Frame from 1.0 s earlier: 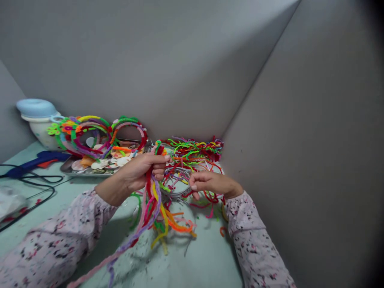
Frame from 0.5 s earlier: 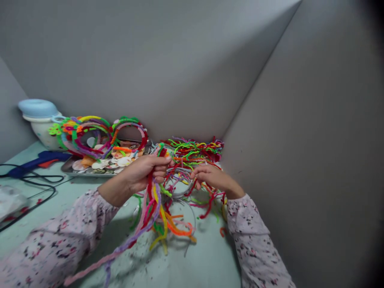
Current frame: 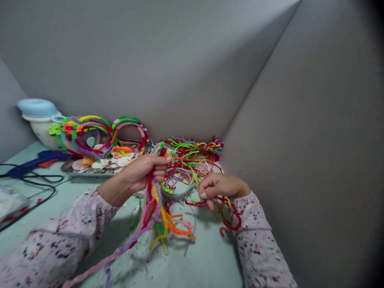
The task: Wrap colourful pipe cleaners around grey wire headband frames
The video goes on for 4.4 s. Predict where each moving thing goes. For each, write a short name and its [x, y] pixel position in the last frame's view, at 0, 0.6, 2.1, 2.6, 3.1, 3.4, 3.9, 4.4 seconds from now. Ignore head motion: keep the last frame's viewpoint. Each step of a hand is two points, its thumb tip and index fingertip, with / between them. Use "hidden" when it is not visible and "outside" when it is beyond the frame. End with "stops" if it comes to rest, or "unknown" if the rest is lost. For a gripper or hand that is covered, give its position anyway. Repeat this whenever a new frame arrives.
bunch of multicoloured pipe cleaners: [155, 200] [167, 204] [164, 202] [167, 204] [166, 213] [162, 210] [158, 207] [155, 202]
red pipe cleaner: [225, 202] [191, 201] [184, 194] hidden hidden hidden hidden hidden
left hand: [173, 161]/[162, 163] [177, 161]/[175, 164] [171, 162]/[174, 162] [168, 166]/[170, 165] [181, 173]/[183, 175] [183, 171]/[181, 174] [177, 163]/[176, 169] [172, 157]/[169, 162]
right hand: [202, 198]/[205, 202] [183, 176]/[180, 179] [203, 156]/[200, 159] [181, 201]/[189, 209] [183, 169]/[182, 162] [186, 164]/[187, 151] [190, 165]/[187, 161] [183, 172]/[180, 167]

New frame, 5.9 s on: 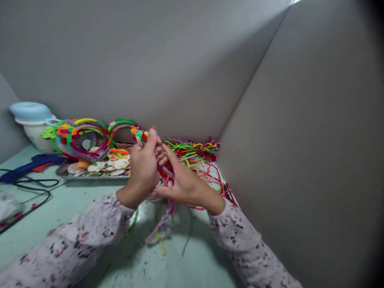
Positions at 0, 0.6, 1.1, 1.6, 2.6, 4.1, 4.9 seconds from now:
bunch of multicoloured pipe cleaners: [164, 172] [182, 165] [186, 163] [173, 180] [148, 204] [188, 138] [187, 143]
left hand: [153, 128]/[155, 143] [148, 132]/[146, 154] [168, 159]/[155, 186] [155, 146]/[145, 174] [105, 157]/[107, 179] [169, 135]/[157, 128] [145, 178]/[144, 174]
right hand: [162, 188]/[169, 142] [203, 158]/[198, 157] [211, 157]/[203, 152] [183, 184]/[183, 165] [189, 216]/[197, 234] [214, 133]/[211, 134] [178, 212]/[176, 212]

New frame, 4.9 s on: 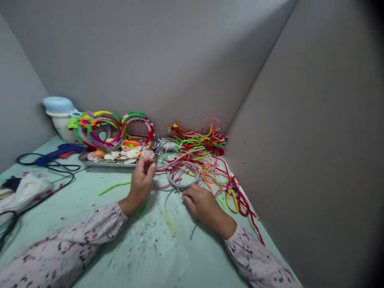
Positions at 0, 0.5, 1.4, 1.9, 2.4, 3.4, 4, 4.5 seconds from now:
orange pipe cleaner: [208, 173] [208, 173] [210, 171] [217, 156] [229, 153] [220, 157] [249, 150] [220, 162]
left hand: [155, 164]/[154, 161] [163, 169]/[163, 168] [163, 170]/[164, 170] [165, 171]/[165, 170] [167, 172]/[167, 172] [191, 167]/[194, 159] [210, 158]/[211, 158] [208, 159]/[209, 164]
right hand: [185, 197]/[182, 198] [203, 175]/[208, 174] [220, 172]/[215, 174] [238, 163]/[236, 162] [255, 157]/[254, 156] [243, 162]/[239, 160] [297, 160]/[291, 157] [240, 166]/[239, 166]

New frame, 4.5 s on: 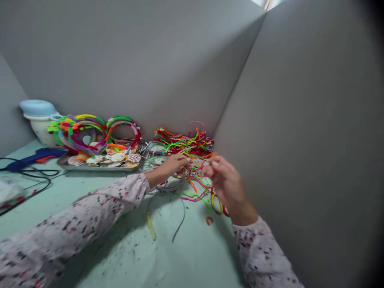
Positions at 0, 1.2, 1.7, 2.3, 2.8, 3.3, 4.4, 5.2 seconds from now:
orange pipe cleaner: [201, 162] [188, 170] [189, 168] [191, 167] [191, 168] [194, 168] [191, 178] [183, 170]
bunch of grey wire headband frames: [170, 182] [170, 182] [170, 182] [170, 172] [169, 171] [164, 158] [158, 159] [158, 159]
left hand: [190, 160]/[192, 165] [170, 178]/[167, 188] [168, 177]/[168, 183] [162, 177]/[161, 179] [163, 182]/[163, 179] [159, 168]/[160, 165] [169, 182]/[168, 184] [173, 188]/[167, 198]
right hand: [213, 164]/[211, 164] [184, 170]/[179, 174] [185, 169]/[181, 175] [187, 168]/[182, 173] [185, 168]/[181, 173] [189, 167]/[185, 171] [179, 172]/[177, 174] [181, 171]/[180, 179]

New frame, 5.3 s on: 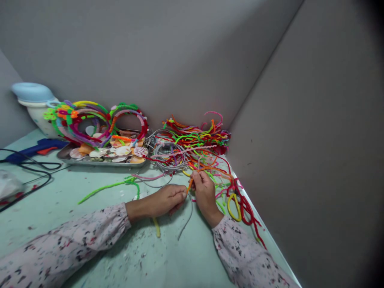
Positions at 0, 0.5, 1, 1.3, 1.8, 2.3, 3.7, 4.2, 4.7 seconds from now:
orange pipe cleaner: [199, 170] [213, 169] [215, 169] [212, 169] [200, 170] [205, 169] [199, 171] stops
left hand: [188, 194]/[180, 204] [191, 196]/[184, 195] [182, 179]/[178, 186] [184, 183]/[180, 190] [189, 192]/[185, 198] [187, 185]/[186, 192] [189, 193]/[190, 194] [189, 197]/[187, 199] [185, 196]/[185, 197]

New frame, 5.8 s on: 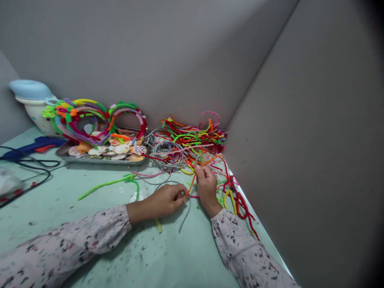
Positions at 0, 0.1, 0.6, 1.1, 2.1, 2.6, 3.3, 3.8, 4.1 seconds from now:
orange pipe cleaner: [196, 172] [194, 175] [195, 175] [194, 175] [188, 190] [187, 196] [185, 205] [185, 207] [185, 208]
left hand: [185, 199]/[187, 199] [188, 199]/[188, 197] [188, 198]/[184, 197] [187, 201]/[186, 198] [191, 202]/[187, 208] [190, 191]/[184, 195] [185, 213]/[178, 211] [180, 216]/[176, 216] [180, 217]/[176, 216]
right hand: [198, 167]/[199, 178] [196, 168]/[197, 178] [197, 168]/[197, 178] [199, 167]/[199, 177] [193, 170]/[194, 181] [187, 173]/[187, 182] [203, 165]/[200, 173] [210, 163]/[204, 167] [210, 162]/[205, 164]

